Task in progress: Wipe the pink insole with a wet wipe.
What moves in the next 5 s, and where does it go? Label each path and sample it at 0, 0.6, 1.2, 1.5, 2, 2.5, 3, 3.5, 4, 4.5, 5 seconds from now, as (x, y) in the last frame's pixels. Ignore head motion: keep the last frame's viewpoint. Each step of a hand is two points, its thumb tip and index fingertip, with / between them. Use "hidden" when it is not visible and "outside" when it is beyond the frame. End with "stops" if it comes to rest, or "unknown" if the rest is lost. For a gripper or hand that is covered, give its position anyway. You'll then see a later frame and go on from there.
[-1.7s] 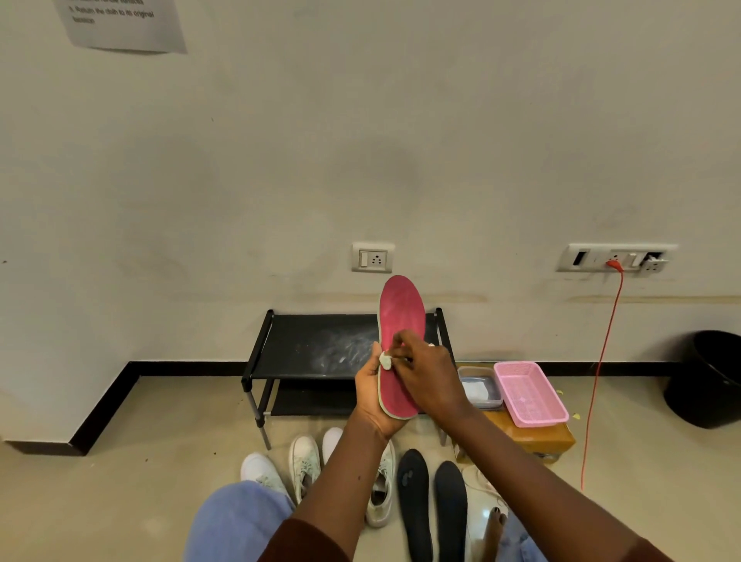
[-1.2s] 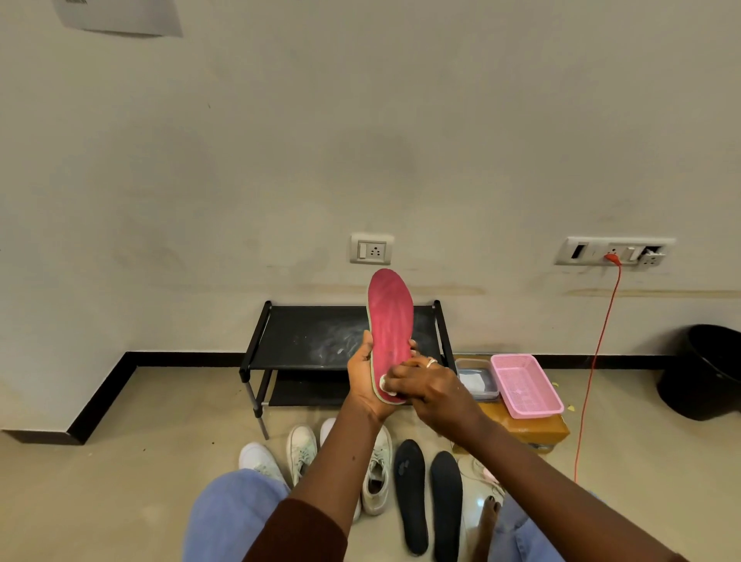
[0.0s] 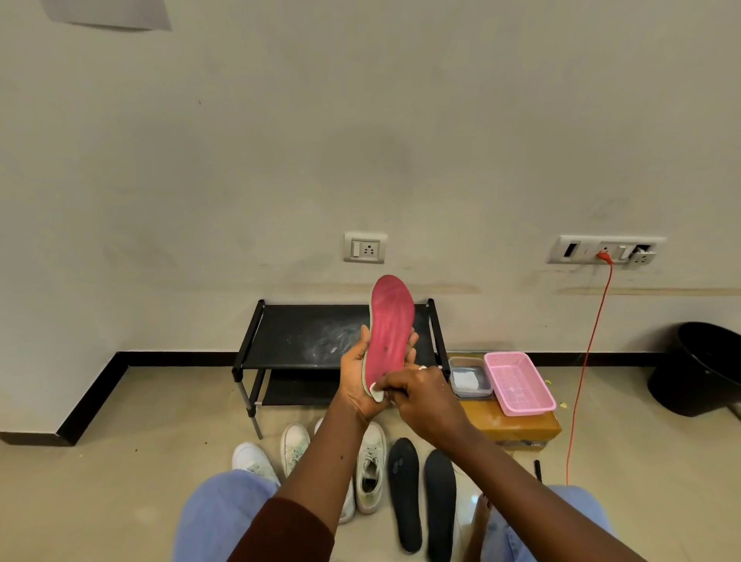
pink insole: (390, 334) (401, 324) (400, 334) (402, 340) (393, 374) (394, 381) (386, 371) (384, 333) (386, 342) (387, 339) (380, 343)
white wet wipe: (377, 393) (381, 346) (382, 367) (395, 326) (379, 387) (381, 345) (374, 400) (380, 346) (384, 368) (387, 362) (387, 380)
left hand: (371, 325)/(410, 332) (374, 330)/(410, 327) (377, 335)/(418, 342) (383, 340)/(417, 340) (387, 339)/(413, 343) (378, 333)/(411, 344) (356, 334)/(401, 344) (372, 331)/(408, 331) (368, 332)/(406, 340) (367, 331)/(409, 339) (361, 337)/(402, 344)
right hand: (388, 382)/(375, 375) (390, 345)/(378, 341) (388, 362)/(379, 359) (403, 320)/(391, 318) (386, 373)/(374, 370) (389, 337)/(377, 333) (386, 396)/(371, 394) (384, 335)/(377, 340) (393, 366)/(381, 362) (389, 367)/(385, 369) (394, 395)/(382, 395)

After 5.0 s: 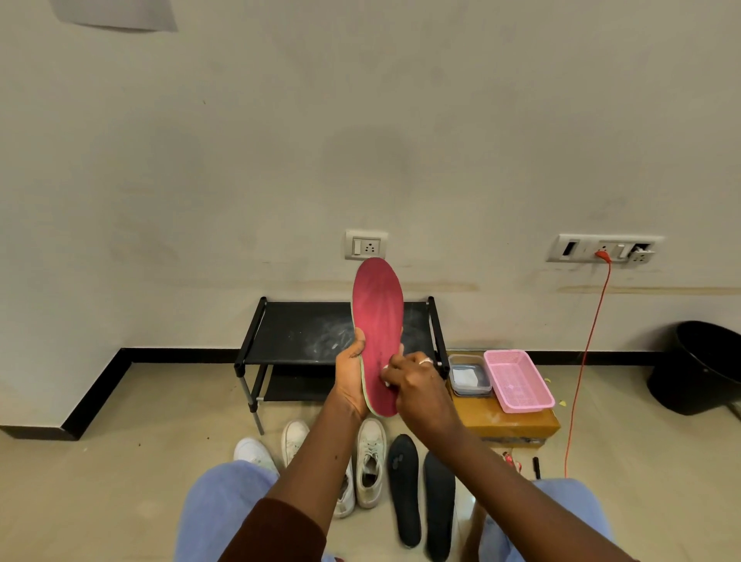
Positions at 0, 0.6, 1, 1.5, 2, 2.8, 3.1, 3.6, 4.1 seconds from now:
white wet wipe: (386, 372) (392, 348) (385, 389) (378, 344) (367, 387) (370, 380) (367, 376) (369, 395) (382, 363)
right hand: (393, 386)/(381, 386) (394, 357)/(390, 352) (384, 397)/(379, 396) (389, 336)/(378, 334) (372, 382)/(363, 376) (381, 381)/(368, 374) (379, 371)/(368, 363) (383, 392)/(371, 381) (387, 364)/(383, 351)

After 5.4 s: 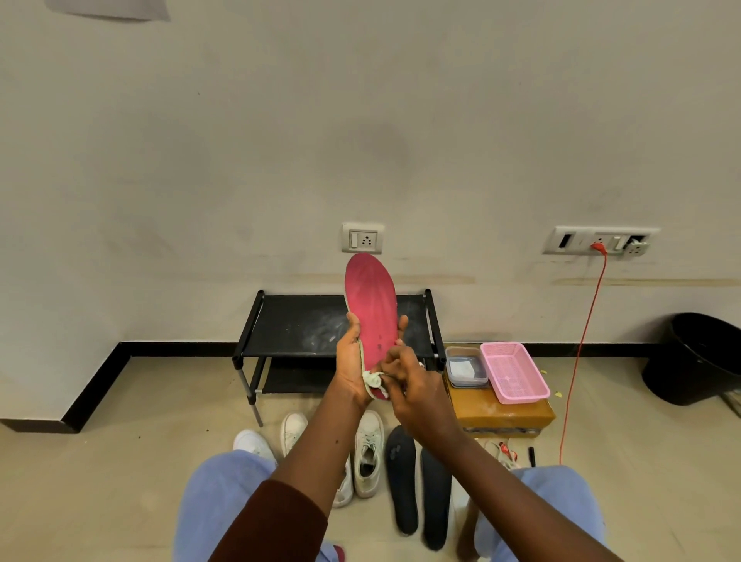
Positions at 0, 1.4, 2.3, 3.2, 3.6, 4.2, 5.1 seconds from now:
pink insole: (374, 324) (379, 315) (368, 314) (389, 321) (383, 325) (382, 326) (389, 342)
white wet wipe: (373, 379) (382, 344) (377, 375) (382, 339) (368, 380) (363, 367) (372, 312)
left hand: (355, 312)/(400, 318) (377, 313)/(403, 321) (363, 307)/(391, 311) (367, 310)/(414, 321) (361, 309)/(406, 320) (358, 312)/(403, 323) (361, 323)/(405, 326)
right hand: (383, 368)/(386, 346) (389, 335)/(398, 323) (389, 367)/(387, 352) (391, 333)/(385, 328) (376, 377)/(366, 374) (374, 369)/(364, 366) (385, 302)/(374, 297)

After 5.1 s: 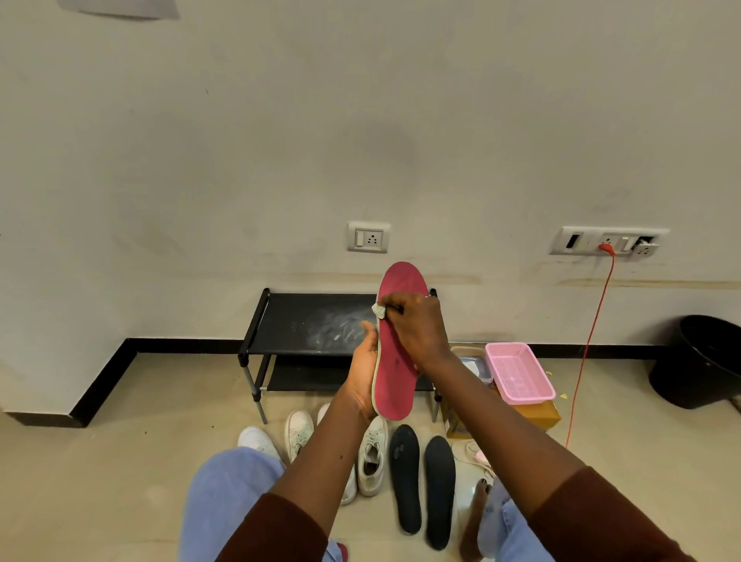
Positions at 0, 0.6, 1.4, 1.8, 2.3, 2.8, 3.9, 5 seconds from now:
pink insole: (395, 341) (394, 351) (394, 360) (396, 366) (396, 367) (397, 363) (387, 357) (394, 357)
white wet wipe: (379, 311) (374, 353) (381, 346) (386, 341) (386, 322) (392, 344) (389, 346) (410, 327)
left hand: (367, 322)/(411, 325) (364, 320)/(411, 328) (356, 314)/(409, 326) (374, 319)/(415, 328) (374, 324)/(411, 330) (384, 324)/(420, 335) (369, 325)/(405, 333) (374, 327)/(409, 334)
right hand: (392, 301)/(380, 296) (386, 341)/(373, 338) (396, 338)/(381, 331) (394, 330)/(384, 326) (397, 316)/(386, 311) (401, 337)/(391, 335) (396, 341)/(390, 333) (413, 325)/(407, 325)

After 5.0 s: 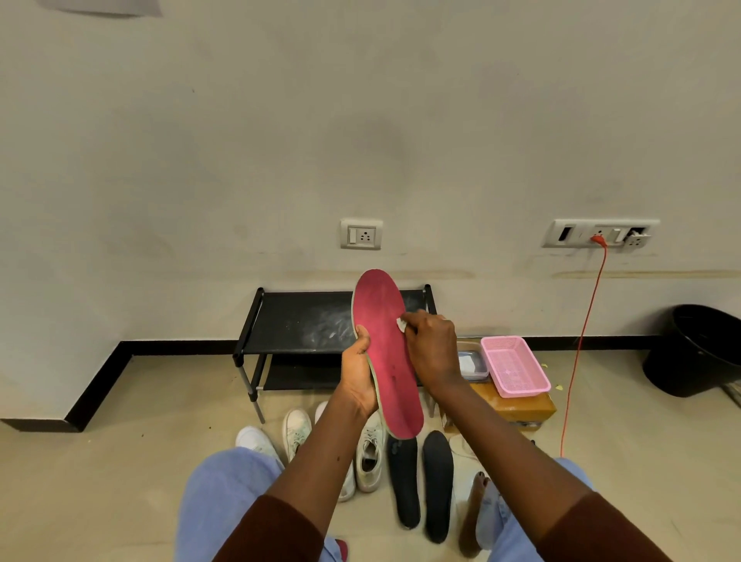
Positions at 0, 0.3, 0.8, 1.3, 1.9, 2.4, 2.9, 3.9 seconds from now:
pink insole: (387, 353) (387, 355) (390, 358) (396, 365) (393, 366) (392, 374) (396, 374) (398, 379)
white wet wipe: (402, 323) (396, 341) (396, 354) (404, 314) (387, 353) (390, 330) (393, 328) (399, 315)
left hand: (366, 324)/(401, 330) (366, 325)/(400, 329) (371, 327)/(405, 333) (376, 334)/(406, 340) (367, 327)/(409, 336) (369, 332)/(405, 341) (379, 327)/(418, 339) (373, 325)/(419, 348)
right hand: (405, 321)/(399, 321) (402, 337)/(397, 339) (401, 344)/(395, 344) (411, 311)/(405, 310) (394, 341)/(389, 347) (398, 323)/(389, 327) (400, 325)/(400, 337) (411, 316)/(401, 329)

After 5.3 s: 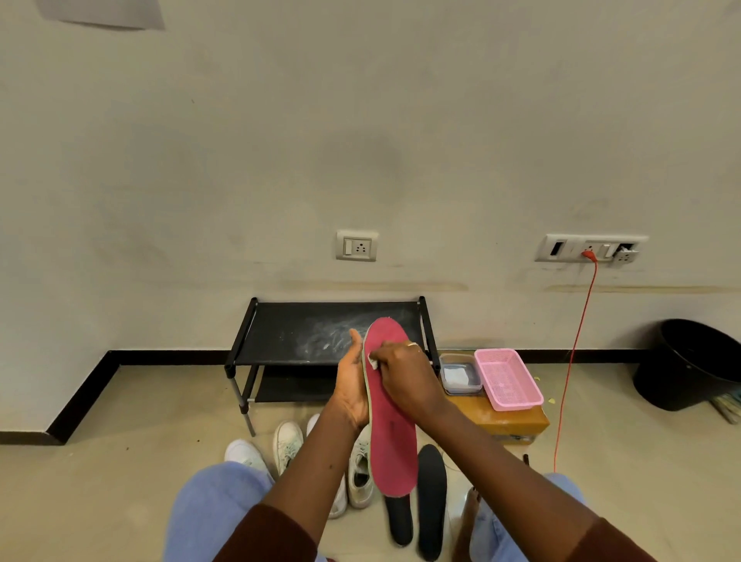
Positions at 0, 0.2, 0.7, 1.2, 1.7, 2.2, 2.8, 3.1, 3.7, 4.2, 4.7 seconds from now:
pink insole: (390, 407) (389, 407) (386, 420) (383, 410) (390, 409) (389, 407) (387, 397) (391, 398) (384, 381) (378, 377) (381, 371)
white wet wipe: (373, 360) (377, 351) (383, 341) (377, 353) (393, 350) (398, 338) (395, 353) (398, 342) (392, 359) (389, 347) (391, 341)
left hand: (359, 331)/(406, 345) (368, 335)/(405, 345) (359, 333)/(410, 348) (374, 326)/(411, 346) (369, 342)/(403, 354) (369, 340)/(402, 352) (360, 336)/(395, 347) (365, 336)/(395, 345) (350, 330)/(377, 337) (347, 326)/(375, 333) (346, 325)/(379, 329)
right hand: (384, 351)/(372, 361) (382, 355)/(381, 364) (394, 337)/(384, 350) (380, 349)/(375, 355) (406, 347)/(393, 350) (406, 334)/(398, 333) (406, 350)/(395, 343) (407, 339)/(398, 338) (407, 355)/(393, 345) (399, 338)/(390, 334) (405, 336)/(394, 326)

